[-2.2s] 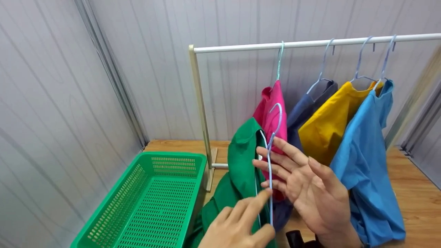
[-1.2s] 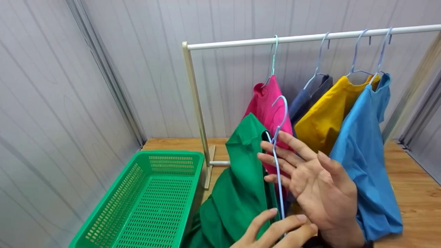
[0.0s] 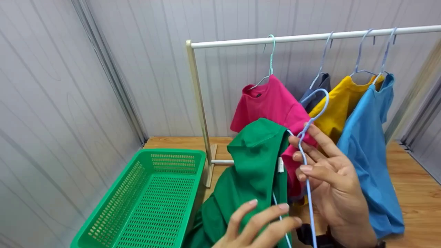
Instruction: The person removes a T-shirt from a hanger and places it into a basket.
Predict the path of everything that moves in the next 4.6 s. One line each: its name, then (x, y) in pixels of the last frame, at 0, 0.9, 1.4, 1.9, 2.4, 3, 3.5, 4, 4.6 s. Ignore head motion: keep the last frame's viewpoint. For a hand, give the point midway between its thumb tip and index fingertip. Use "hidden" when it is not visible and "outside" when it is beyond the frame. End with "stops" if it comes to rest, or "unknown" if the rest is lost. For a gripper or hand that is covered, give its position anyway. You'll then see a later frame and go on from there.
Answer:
green T-shirt: (248, 180) (248, 181) (247, 181) (246, 183) (242, 194) (241, 200) (235, 199) (230, 203) (229, 204)
light blue wire hanger: (303, 155) (291, 158) (288, 162) (287, 163) (286, 167) (290, 169) (287, 165) (258, 165) (231, 108)
left hand: (296, 242) (234, 184) (241, 178) (244, 173) (243, 173) (247, 186) (244, 199) (241, 203) (241, 202)
right hand: (304, 145) (294, 149) (292, 150) (293, 149) (298, 157) (305, 160) (298, 155) (260, 166) (227, 80)

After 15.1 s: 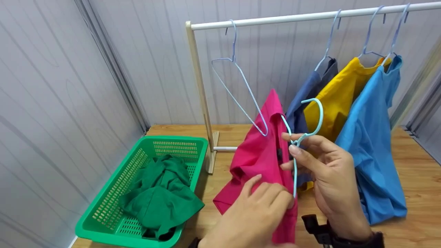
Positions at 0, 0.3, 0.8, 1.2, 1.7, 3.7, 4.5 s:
pink T-shirt: (262, 165) (263, 166) (267, 165) (268, 165) (268, 165) (276, 175) (263, 190)
mint green wire hanger: (294, 147) (298, 145) (305, 143) (307, 142) (309, 141) (333, 153) (309, 166)
left hand: (293, 224) (289, 224) (295, 224) (299, 239) (298, 243) (290, 236) (244, 183)
right hand: (290, 141) (294, 138) (301, 134) (304, 133) (309, 131) (326, 130) (296, 145)

